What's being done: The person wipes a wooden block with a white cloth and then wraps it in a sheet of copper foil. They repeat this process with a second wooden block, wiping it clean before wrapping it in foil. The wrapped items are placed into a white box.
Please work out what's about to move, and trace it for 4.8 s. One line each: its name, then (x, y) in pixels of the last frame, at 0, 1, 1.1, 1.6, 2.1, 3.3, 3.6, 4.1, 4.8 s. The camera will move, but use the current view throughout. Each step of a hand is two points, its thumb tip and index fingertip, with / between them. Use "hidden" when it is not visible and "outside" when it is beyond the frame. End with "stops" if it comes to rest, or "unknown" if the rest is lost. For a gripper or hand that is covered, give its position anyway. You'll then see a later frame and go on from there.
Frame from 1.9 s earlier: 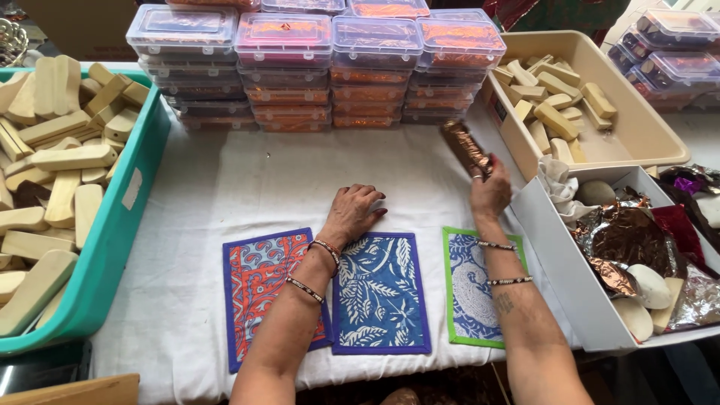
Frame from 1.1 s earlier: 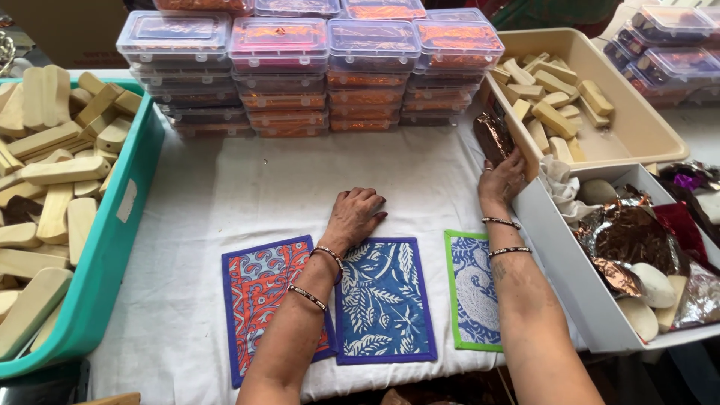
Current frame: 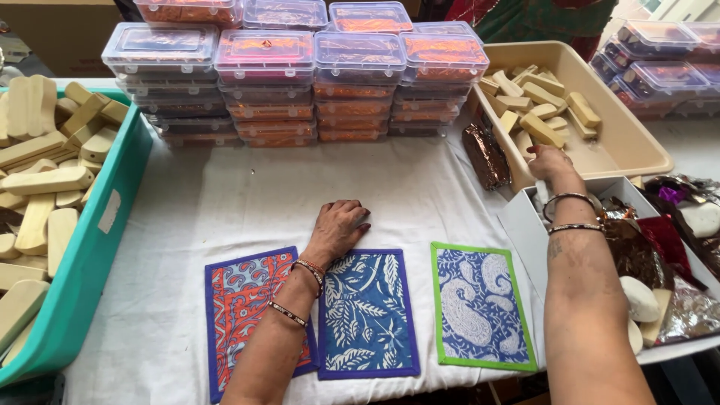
yellowish wooden block: hidden hidden (517, 144) (572, 123) hidden hidden hidden hidden (572, 107)
right hand: (533, 162)/(531, 151) (529, 163)/(521, 154) (525, 160)/(529, 145) (558, 129)/(575, 132) (520, 160)/(523, 146) (534, 160)/(560, 157) (537, 171)/(541, 161) (528, 171)/(536, 154) (554, 118)/(548, 116)

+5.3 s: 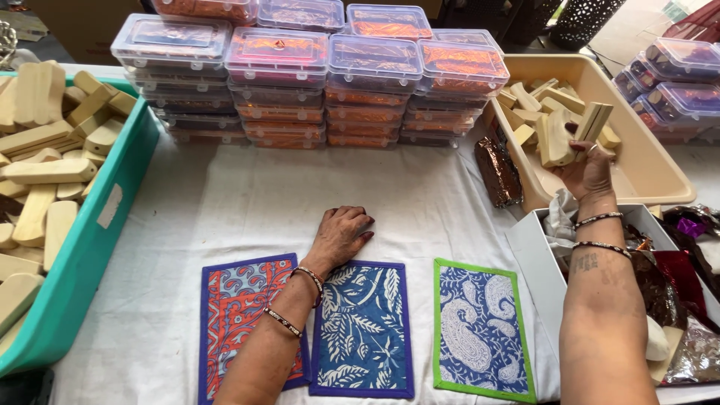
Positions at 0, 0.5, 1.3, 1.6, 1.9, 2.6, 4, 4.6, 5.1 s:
yellowish wooden block: (592, 126) (487, 142) (433, 222) (431, 221) (431, 222) (432, 225) (377, 217) (375, 219) hidden
pale wooden block: (561, 137) (443, 199) (408, 229) (408, 229) (408, 229) (408, 229) (380, 228) (378, 229) hidden
pale rounded wooden block: (548, 141) (426, 205) (386, 244) (386, 244) (386, 244) (471, 178) (562, 186) stops
white wiping cloth: (560, 219) (560, 219) (560, 219) (560, 219) (560, 219) (560, 219) (556, 210) (497, 197) (366, 220)
left hand: (370, 235)/(370, 221) (370, 235)/(369, 222) (372, 223)/(368, 197) (368, 221)/(365, 196) (367, 220)/(363, 196) (366, 221)/(363, 199) (371, 240)/(364, 211) (377, 240)/(367, 211) (366, 235)/(371, 218)
right hand: (576, 139)/(562, 123) (496, 157)/(473, 146) (434, 225)/(429, 206) (432, 226)/(429, 207) (408, 212)/(419, 208) (476, 195)/(485, 178) (550, 235)/(556, 211) (498, 198)/(498, 191) (370, 233)/(374, 204)

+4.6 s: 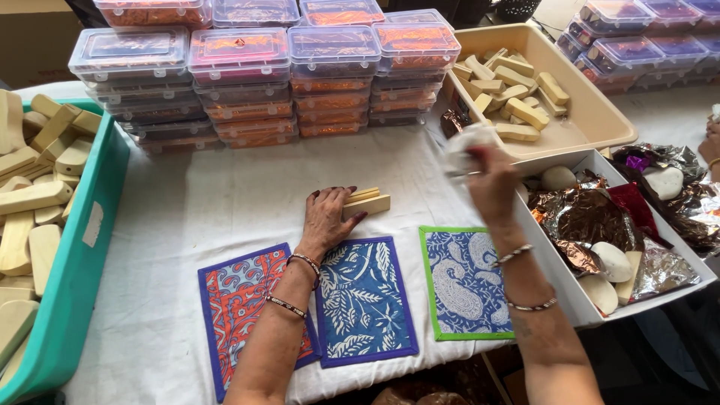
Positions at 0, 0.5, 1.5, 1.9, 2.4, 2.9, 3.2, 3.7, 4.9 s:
yellowish wooden block: (361, 196) hidden hidden (367, 187) (353, 187) (365, 180) (360, 186) (372, 186) (372, 192)
white wiping cloth: (468, 152) (352, 191) (361, 188) (398, 163) (373, 184) (353, 193) (386, 177) (385, 167) (387, 167)
left hand: (366, 214)/(352, 189) (355, 211)/(357, 195) (360, 215)/(347, 171) (365, 215)/(356, 193) (362, 213)/(350, 194) (359, 214)/(351, 193) (361, 214)/(351, 195) (367, 208)/(358, 193) (362, 203)/(348, 188)
right hand: (470, 157)/(470, 150) (358, 206)/(357, 179) (361, 202)/(361, 190) (400, 173)/(403, 162) (392, 194)/(381, 180) (371, 205)/(358, 192) (403, 188)/(393, 176) (397, 175)/(396, 161) (394, 177)/(397, 172)

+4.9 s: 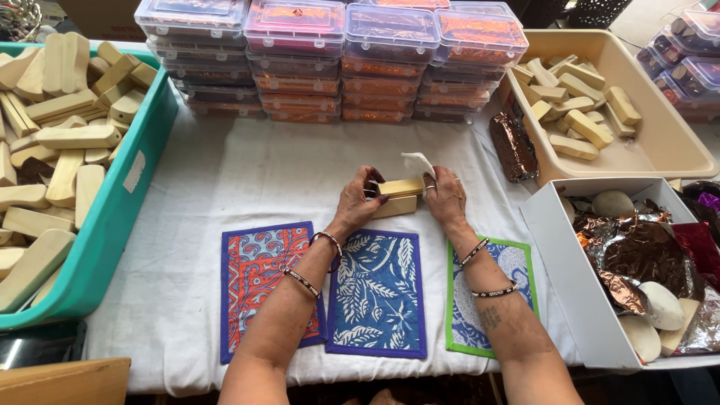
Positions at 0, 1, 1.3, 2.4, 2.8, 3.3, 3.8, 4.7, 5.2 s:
yellowish wooden block: (401, 187) (397, 189) (406, 187) (446, 180) (446, 180) (446, 180) (422, 172) (408, 192) (399, 182)
pale wooden block: (395, 206) (395, 206) (395, 206) (399, 192) (393, 185) (384, 176) (374, 167) stops
white wiping cloth: (421, 164) (406, 162) (387, 177) (409, 168) (410, 159) (374, 181) (431, 162) (422, 160) (420, 156)
left hand: (388, 196)/(377, 179) (393, 196)/(385, 185) (385, 194)/(379, 190) (386, 186)/(390, 190) (375, 178)/(385, 182) (376, 183)/(383, 186) (360, 166)/(361, 165) (395, 185)/(398, 185) (381, 178)/(388, 182)
right hand: (426, 176)/(430, 171) (412, 176)/(416, 163) (398, 184)/(400, 179) (416, 179)/(420, 165) (415, 173)/(419, 175) (384, 196)/(385, 169) (436, 176)/(447, 154) (425, 173)/(431, 167) (427, 166)/(428, 170)

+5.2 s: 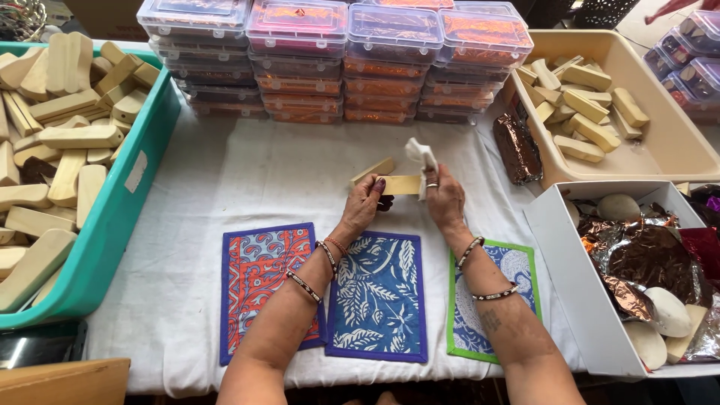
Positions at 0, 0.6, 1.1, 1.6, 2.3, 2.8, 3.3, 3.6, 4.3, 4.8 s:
yellowish wooden block: (401, 185) (389, 196) (402, 193) (393, 194) (391, 191) (392, 182) stops
pale wooden block: (374, 172) (374, 172) (374, 172) (374, 172) (374, 172) (373, 175) (388, 181) (398, 185) (405, 193) (401, 193)
white wiping cloth: (422, 158) (391, 176) (430, 157) (408, 181) (407, 182) (425, 169) (390, 182) (433, 169) (434, 166) (394, 184)
left hand: (382, 180)/(390, 184) (387, 203)/(393, 180) (393, 195)/(389, 190) (389, 199)/(376, 168) (386, 198)/(376, 170) (366, 190)/(356, 178) (387, 205)/(388, 194) (372, 196)/(377, 181) (388, 210)/(387, 192) (394, 210)/(385, 191)
right hand: (428, 168)/(430, 172) (403, 187)/(405, 178) (433, 173)/(441, 152) (421, 188)/(420, 180) (417, 192)/(417, 176) (438, 183)/(441, 167) (401, 194)/(401, 180) (435, 175)/(441, 175) (437, 181)/(444, 171) (402, 196)/(403, 186)

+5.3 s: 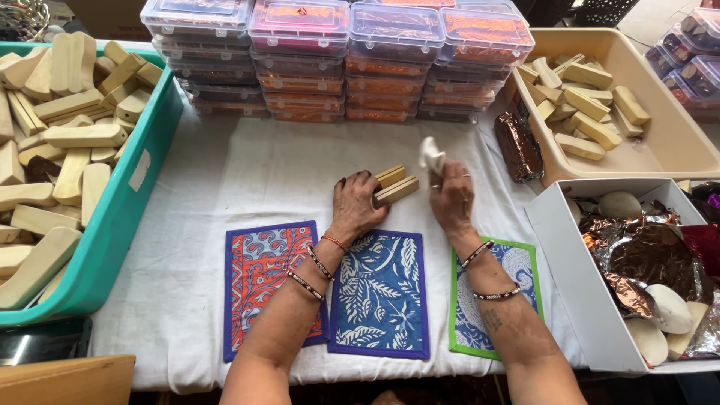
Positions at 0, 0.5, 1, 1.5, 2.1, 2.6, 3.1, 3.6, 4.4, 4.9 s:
yellowish wooden block: (388, 177) (388, 177) (398, 181) (408, 185) (397, 190) (414, 164) (389, 173) (383, 188) (388, 183) (395, 188)
pale wooden block: (396, 190) (402, 194) (404, 198) (407, 201) (405, 198) (397, 191) (382, 193) (385, 183) hidden hidden
white wiping cloth: (432, 158) (421, 168) (397, 177) (447, 172) (459, 183) stops
left hand: (386, 206)/(378, 186) (388, 208)/(385, 187) (390, 206)/(395, 202) (397, 211)/(395, 179) (381, 204)/(392, 180) (388, 196)/(387, 163) (372, 171)/(367, 178) (378, 177)/(377, 179) (383, 197)/(387, 167) (382, 201)/(384, 175)
right hand: (432, 172)/(439, 167) (429, 182)/(430, 169) (404, 186)/(405, 174) (447, 179)/(466, 164) (398, 203)/(400, 170) (416, 183)/(422, 161) (404, 190)/(404, 172) (397, 199)/(395, 184) (406, 198)/(395, 170) (416, 182)/(412, 163)

